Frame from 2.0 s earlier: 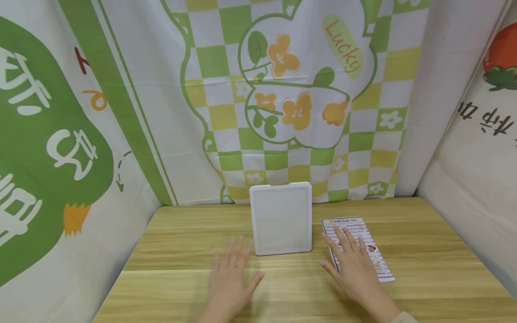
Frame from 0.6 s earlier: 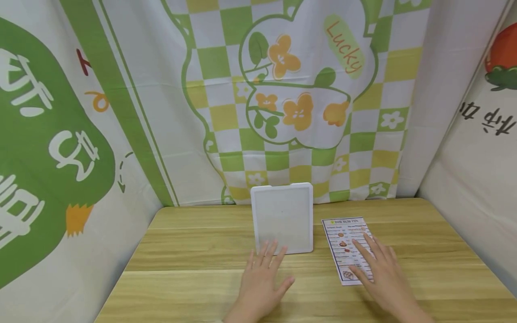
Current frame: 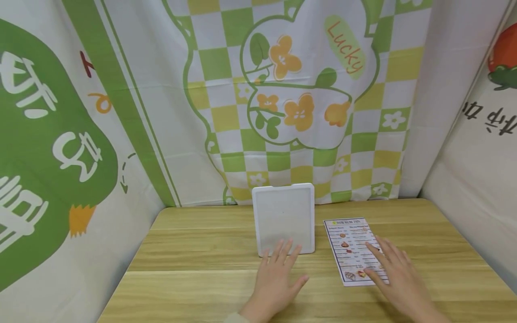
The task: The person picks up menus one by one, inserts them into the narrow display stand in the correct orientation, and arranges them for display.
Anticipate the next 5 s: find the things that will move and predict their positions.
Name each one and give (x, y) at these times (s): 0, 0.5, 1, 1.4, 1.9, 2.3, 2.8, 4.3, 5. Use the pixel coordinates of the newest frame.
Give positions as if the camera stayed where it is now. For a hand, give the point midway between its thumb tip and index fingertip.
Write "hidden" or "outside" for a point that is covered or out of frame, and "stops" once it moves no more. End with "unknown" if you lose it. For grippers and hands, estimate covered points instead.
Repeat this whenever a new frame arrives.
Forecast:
left hand: (296, 258) (308, 257) (314, 260) (318, 262) (324, 262) (329, 261) (336, 262) stops
right hand: (355, 253) (359, 254) (363, 256) (364, 257) (366, 260) (367, 259) (364, 259) (365, 254) (368, 242)

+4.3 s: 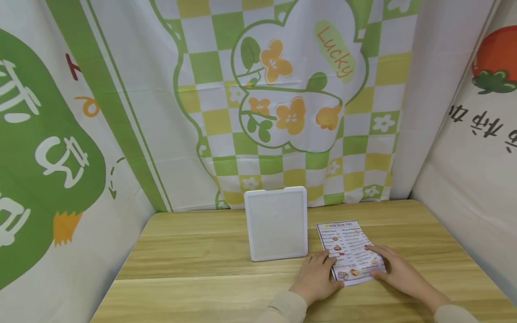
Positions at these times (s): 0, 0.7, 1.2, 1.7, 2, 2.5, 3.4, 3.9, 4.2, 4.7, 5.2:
printed dim sum menu sheet: (350, 252) (349, 252) (351, 249) (351, 246) (351, 247) (354, 250) (347, 257) (332, 256) (323, 254) (308, 252) (296, 250)
left hand: (331, 266) (331, 268) (323, 260) (319, 254) (321, 255) (319, 255) (311, 261) (297, 262) (289, 262) (274, 262) (263, 260)
right hand: (357, 256) (361, 244) (363, 244) (367, 246) (367, 247) (372, 252) (366, 263) (351, 261) (342, 258) (326, 254) (314, 252)

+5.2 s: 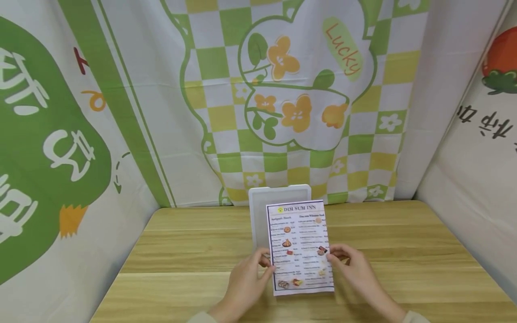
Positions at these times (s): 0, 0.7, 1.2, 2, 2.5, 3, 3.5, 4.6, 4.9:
printed dim sum menu sheet: (300, 248) (295, 235) (290, 216) (284, 190) (281, 174) (279, 163) (278, 150) stops
left hand: (266, 258) (262, 245) (259, 226) (253, 204) (249, 187) (247, 176) (247, 167) stops
right hand: (318, 250) (314, 236) (307, 220) (305, 194) (300, 180) (298, 170) (297, 159) stops

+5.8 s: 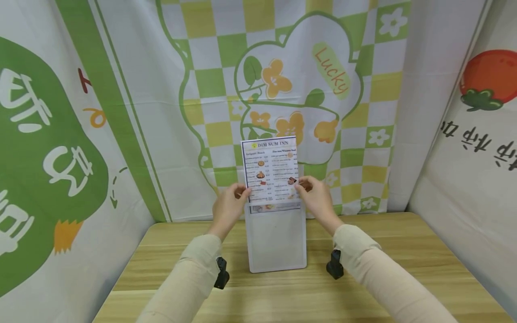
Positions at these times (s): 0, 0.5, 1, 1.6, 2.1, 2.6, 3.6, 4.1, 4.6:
printed dim sum menu sheet: (271, 176) (269, 183) (269, 185) (271, 196) (274, 202) (276, 209) (277, 219) (278, 228) (278, 233)
left hand: (243, 188) (243, 190) (242, 192) (243, 190) (244, 191) (245, 189) (246, 189) (247, 196) (248, 201)
right hand: (289, 183) (288, 185) (286, 179) (289, 186) (289, 187) (289, 185) (288, 186) (289, 193) (289, 197)

